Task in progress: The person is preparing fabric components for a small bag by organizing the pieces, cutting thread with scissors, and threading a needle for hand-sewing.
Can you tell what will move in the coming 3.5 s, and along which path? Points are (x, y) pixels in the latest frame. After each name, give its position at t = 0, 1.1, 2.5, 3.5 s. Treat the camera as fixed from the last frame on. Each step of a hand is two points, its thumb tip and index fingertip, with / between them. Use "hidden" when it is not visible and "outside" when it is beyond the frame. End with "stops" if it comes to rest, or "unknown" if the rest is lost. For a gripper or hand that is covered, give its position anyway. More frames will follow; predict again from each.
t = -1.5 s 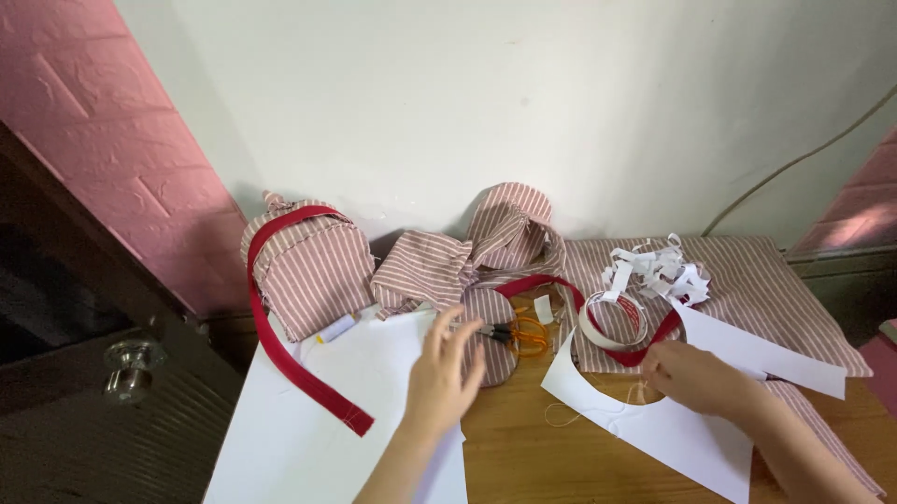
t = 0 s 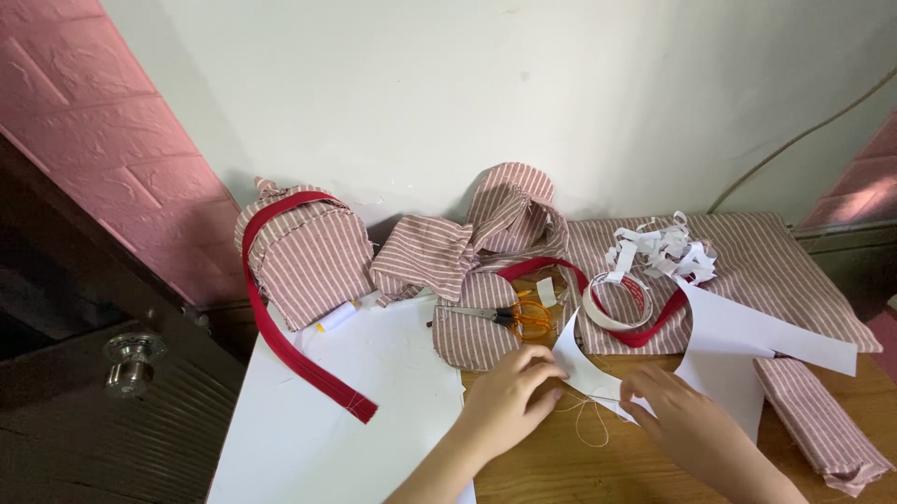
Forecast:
needle with white thread: (596, 399) (590, 401) (583, 407) (570, 361)
left hand: (558, 393)/(562, 374) (584, 392)/(578, 391) (577, 407)/(572, 408) (562, 348)/(571, 363)
right hand: (630, 405)/(631, 412) (721, 485)/(714, 452) (610, 400)/(599, 400) (587, 369)/(570, 335)

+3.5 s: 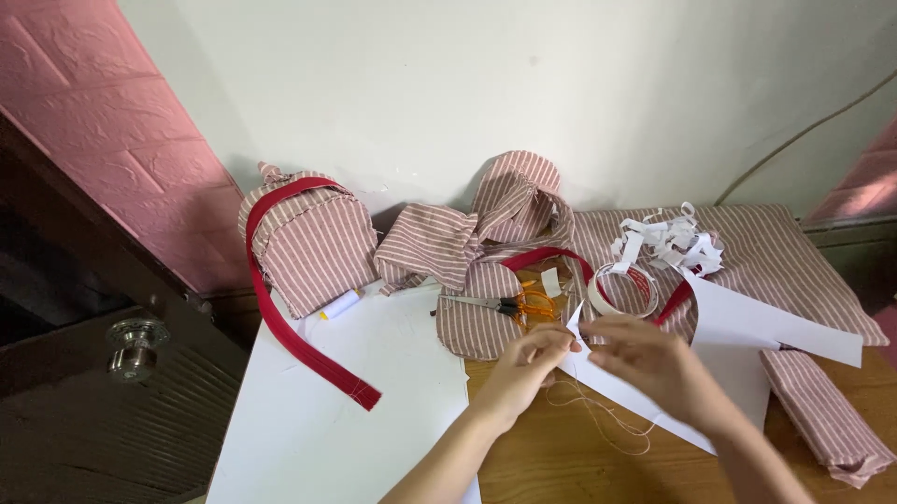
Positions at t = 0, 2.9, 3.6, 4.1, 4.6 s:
needle with white thread: (577, 353) outside (864, 243) hidden hidden
left hand: (571, 339)/(580, 354) (443, 359)/(447, 390) (582, 399)/(601, 442) (451, 377)/(456, 399) (488, 337)/(488, 334)

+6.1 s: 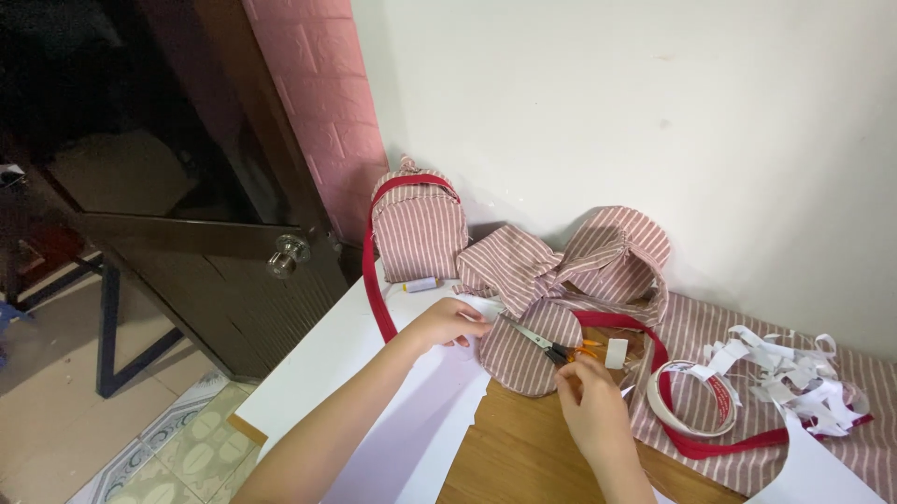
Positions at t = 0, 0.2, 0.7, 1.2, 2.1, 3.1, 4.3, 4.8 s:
needle with white thread: (563, 368) (565, 370) (571, 364) (584, 351) (589, 334) (595, 338) (574, 353) (563, 358)
rounded striped fabric panel: (527, 350) (533, 352) (487, 373) (466, 422) (466, 422) (485, 389) (541, 363) (541, 366)
folded striped fabric piece: (507, 267) (507, 267) (507, 267) (507, 267) (517, 237) (505, 255) stops
left hand: (492, 328)/(484, 328) (498, 340)/(483, 337) (448, 370)/(449, 348) (416, 379)/(420, 337) (516, 260)/(504, 217) (493, 347)/(495, 335) (538, 346)/(539, 327) (535, 341)/(532, 335)
right hand: (560, 381)/(557, 382) (563, 385)/(560, 388) (572, 376)/(571, 378) (586, 361)/(586, 353) (591, 349)/(591, 342) (597, 356)/(592, 348) (579, 368)/(577, 355) (570, 375)/(569, 359)

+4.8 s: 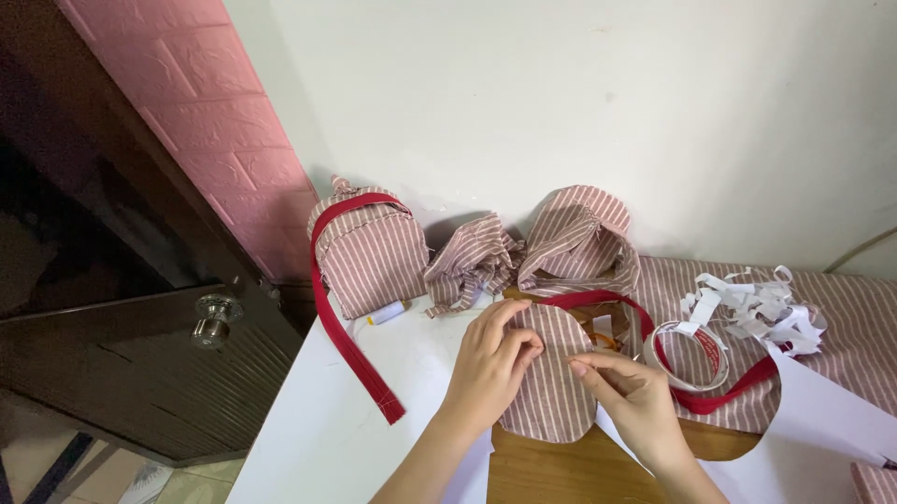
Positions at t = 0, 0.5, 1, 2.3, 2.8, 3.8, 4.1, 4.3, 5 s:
needle with white thread: (565, 357) (606, 333) (624, 329) (625, 342) (620, 337) (614, 337) stops
rounded striped fabric panel: (548, 374) (573, 350) (583, 346) (563, 361) (571, 376) stops
left hand: (537, 350)/(533, 345) (471, 311)/(480, 322) (512, 326)/(513, 305) (531, 348)/(532, 317) (542, 353)/(543, 322) (540, 355)/(541, 321) (543, 359)/(548, 329) stops
right hand: (578, 374)/(571, 356) (621, 352)/(615, 335) (640, 348)/(635, 329) (637, 363)/(632, 348) (635, 355)/(636, 348) (630, 356)/(634, 351) (631, 355)/(638, 354) stops

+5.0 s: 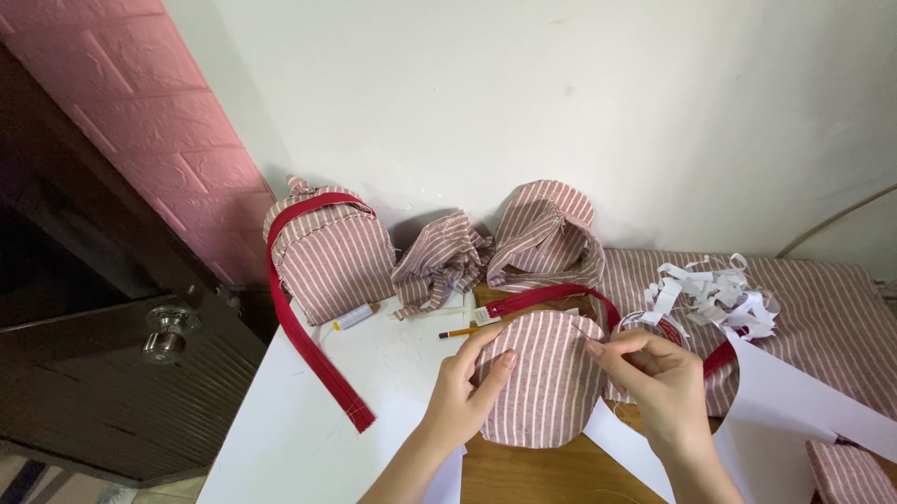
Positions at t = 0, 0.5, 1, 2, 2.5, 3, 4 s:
needle with white thread: (580, 333) (596, 333) (582, 333) (529, 369) stops
rounded striped fabric panel: (541, 379) (536, 372) (486, 311) (478, 304) (476, 301) (483, 304) (489, 295)
left hand: (512, 360)/(516, 327) (502, 350)/(503, 320) (440, 313)/(422, 292) (452, 319)/(444, 296) (450, 320)/(439, 296) (456, 326)/(443, 295) (504, 352)/(478, 316)
right hand: (597, 353)/(601, 354) (604, 347)/(601, 344) (599, 349)/(588, 347) (540, 385)/(541, 387) (544, 383)/(543, 386) (543, 383)/(543, 385) (538, 378)/(530, 373)

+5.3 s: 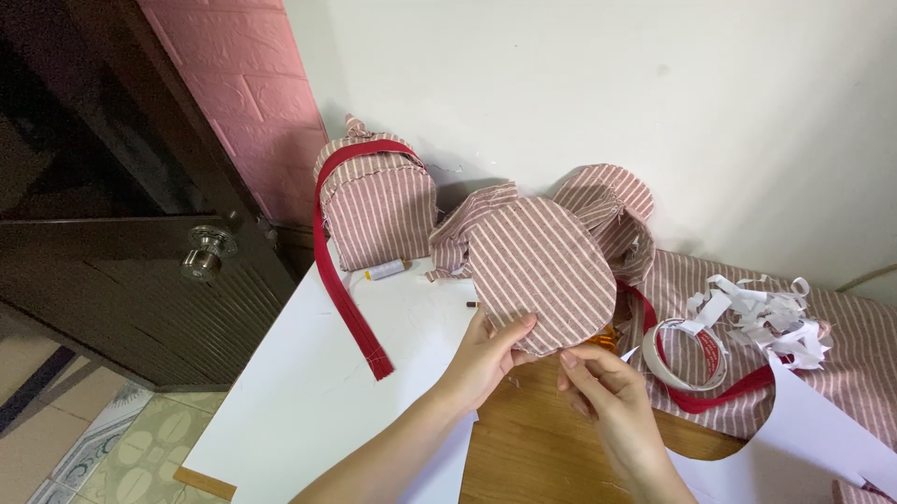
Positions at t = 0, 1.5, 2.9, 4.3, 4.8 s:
rounded striped fabric panel: (541, 274) (542, 271) (545, 272) (529, 270) (520, 262)
left hand: (532, 322)/(528, 293) (545, 343)/(524, 305) (542, 347)/(525, 301) (536, 320)/(537, 291) (537, 319)/(540, 290)
right hand: (569, 360)/(555, 362) (573, 360)/(566, 358) (567, 363)/(556, 360) (576, 375)/(572, 385) (576, 370)/(574, 383)

